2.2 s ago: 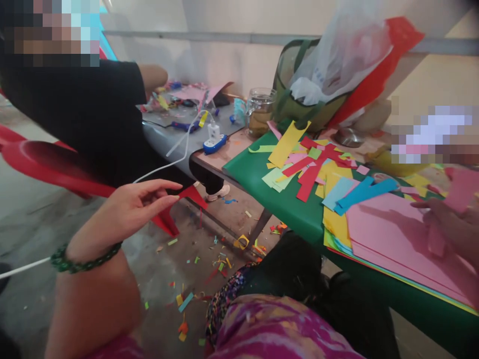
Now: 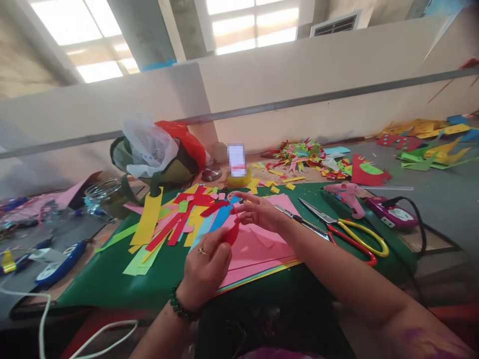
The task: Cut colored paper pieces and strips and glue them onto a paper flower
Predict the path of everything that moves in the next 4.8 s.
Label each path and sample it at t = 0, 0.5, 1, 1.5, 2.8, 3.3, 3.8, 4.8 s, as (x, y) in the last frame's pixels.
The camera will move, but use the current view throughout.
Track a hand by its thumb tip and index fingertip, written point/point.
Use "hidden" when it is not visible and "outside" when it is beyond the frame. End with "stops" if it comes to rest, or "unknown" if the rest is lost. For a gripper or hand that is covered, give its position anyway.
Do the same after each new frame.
pink paper strip: (260, 234) (260, 234) (254, 225) (239, 215) (239, 212) (249, 204) hidden hidden
long red paper strip: (233, 227) (245, 219) (160, 200) (180, 243) stops
blue paper sheet: hidden hidden hidden hidden (174, 179) (172, 166) (221, 209) (231, 243)
left hand: (225, 241)/(229, 252) (239, 221)/(238, 212) (177, 187)/(181, 182) (180, 210)/(177, 213) (175, 168)/(173, 170) (166, 159)/(167, 161) (223, 206)/(224, 194) (234, 237)/(243, 215)
right hand: (239, 201)/(233, 197) (240, 204)/(240, 191) (244, 207)/(247, 205) (246, 229)/(247, 220) (245, 227)/(245, 219) (250, 220)/(252, 216) (258, 191)/(257, 188) (254, 241)/(250, 243)

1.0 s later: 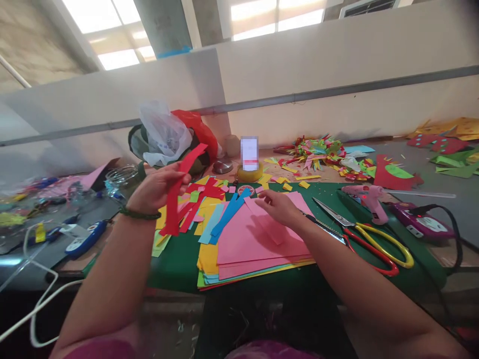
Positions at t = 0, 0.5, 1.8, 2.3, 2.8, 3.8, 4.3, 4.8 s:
pink paper strip: (266, 220) (250, 209) (250, 206) (261, 199) hidden hidden (285, 209) (285, 209)
long red paper strip: (175, 187) (190, 231) stops
blue paper sheet: hidden hidden (187, 168) (187, 154) (232, 201) (240, 235) (259, 239) (258, 237)
left hand: (191, 175)/(194, 171) (191, 199)/(188, 201) (188, 158)/(186, 159) (181, 147)/(182, 149) (234, 198)/(236, 186) (244, 230)/(254, 209) (245, 256)/(250, 253) (237, 233)/(236, 235)
right hand: (255, 201)/(257, 199) (255, 223)/(256, 214) (254, 221)/(255, 213) (260, 214)/(261, 211) (270, 186)/(269, 183) (264, 236)/(259, 237) (280, 249)/(278, 253) (277, 234)/(281, 233)

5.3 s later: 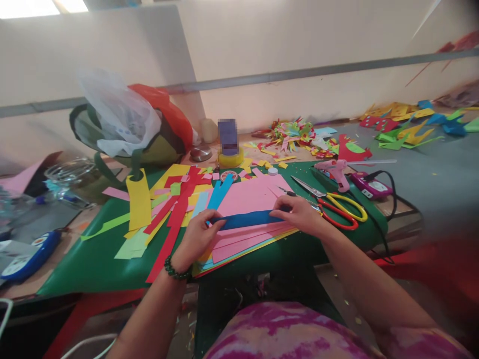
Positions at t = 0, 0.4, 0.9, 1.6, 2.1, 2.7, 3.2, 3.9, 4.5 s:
left hand: (225, 220)/(223, 225) (224, 222)/(219, 225) (224, 224)/(218, 226) (225, 220)/(225, 220) (235, 233)/(247, 229) (217, 245)/(231, 239) (224, 236)/(224, 228) (225, 231)/(230, 236) (227, 231)/(226, 240)
right hand: (269, 212)/(273, 214) (280, 208)/(285, 199) (281, 207)/(286, 196) (273, 206)/(271, 198) (269, 210)/(263, 205) (284, 224)/(275, 231) (278, 218)/(272, 212) (279, 221)/(273, 226) (273, 220)/(278, 226)

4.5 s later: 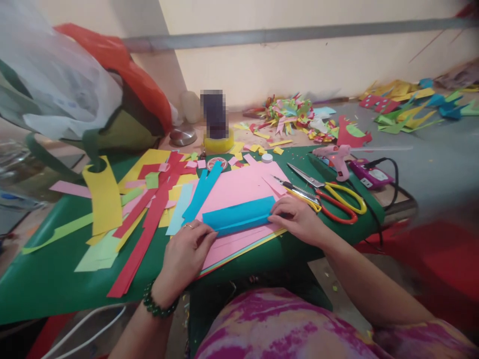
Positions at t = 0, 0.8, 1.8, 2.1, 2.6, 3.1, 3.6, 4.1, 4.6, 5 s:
yellow utility knife: (300, 193) (300, 193) (300, 193) (300, 193) (300, 193) (300, 193) (300, 193) (298, 192) (320, 187) (309, 219)
left hand: (215, 231)/(214, 240) (213, 230)/(206, 242) (209, 232)/(224, 221) (228, 256)/(233, 230) (241, 269)/(235, 231) (239, 270)/(224, 235) (229, 267)/(217, 235) (262, 257)/(252, 214) (264, 259)/(256, 219) (273, 262)/(263, 216)
right hand: (267, 216)/(273, 223) (268, 213)/(275, 218) (270, 211)/(271, 207) (271, 211)/(264, 205) (268, 228)/(261, 225) (295, 220)/(273, 220) (300, 220)/(281, 222) (324, 195)/(319, 193) (334, 199)/(330, 195) (331, 234)/(318, 221)

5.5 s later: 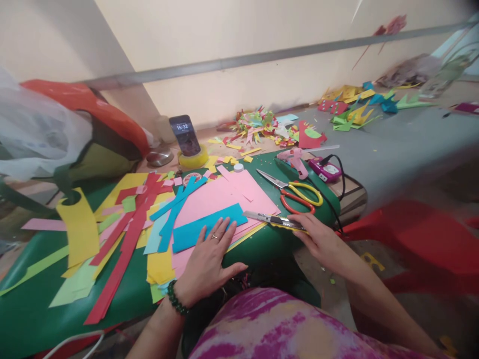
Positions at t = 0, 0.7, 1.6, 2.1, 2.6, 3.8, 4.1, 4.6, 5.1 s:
blue paper sheet: (210, 226) (210, 225) (211, 225) (211, 225) (212, 225) (212, 224) (213, 226) (221, 226) (226, 220)
yellow utility knife: (277, 220) (279, 225) (274, 231) (263, 235) (260, 237) (240, 244) (237, 246) (241, 249) (246, 245)
left hand: (247, 265)/(238, 224) (247, 266)/(238, 225) (250, 266)/(239, 225) (246, 268)/(234, 224) (228, 276)/(218, 233) (209, 285)/(200, 239) (211, 285)/(201, 239) (222, 282)/(210, 237) (222, 287)/(212, 238)
right hand: (297, 228)/(286, 220) (294, 232)/(281, 223) (290, 237)/(275, 230) (281, 243)/(266, 234) (278, 245)/(262, 237) (260, 254)/(246, 244) (255, 256)/(241, 247) (259, 256)/(243, 247) (266, 253)/(250, 244)

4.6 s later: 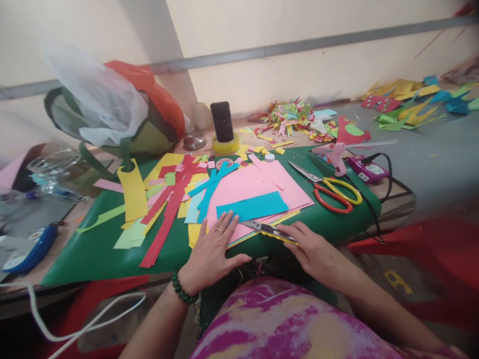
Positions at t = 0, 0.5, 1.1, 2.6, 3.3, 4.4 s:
yellow utility knife: (269, 230) (275, 228) (265, 231) (263, 234) (302, 185) (304, 188)
left hand: (251, 256)/(240, 216) (250, 260)/(242, 217) (250, 261)/(240, 216) (232, 244)/(234, 215) (241, 220)/(235, 211) (241, 225)/(239, 214)
right hand: (288, 239)/(273, 229) (295, 238)/(279, 228) (284, 242)/(269, 232) (283, 245)/(268, 235) (312, 194)/(310, 185) (271, 209)/(268, 212)

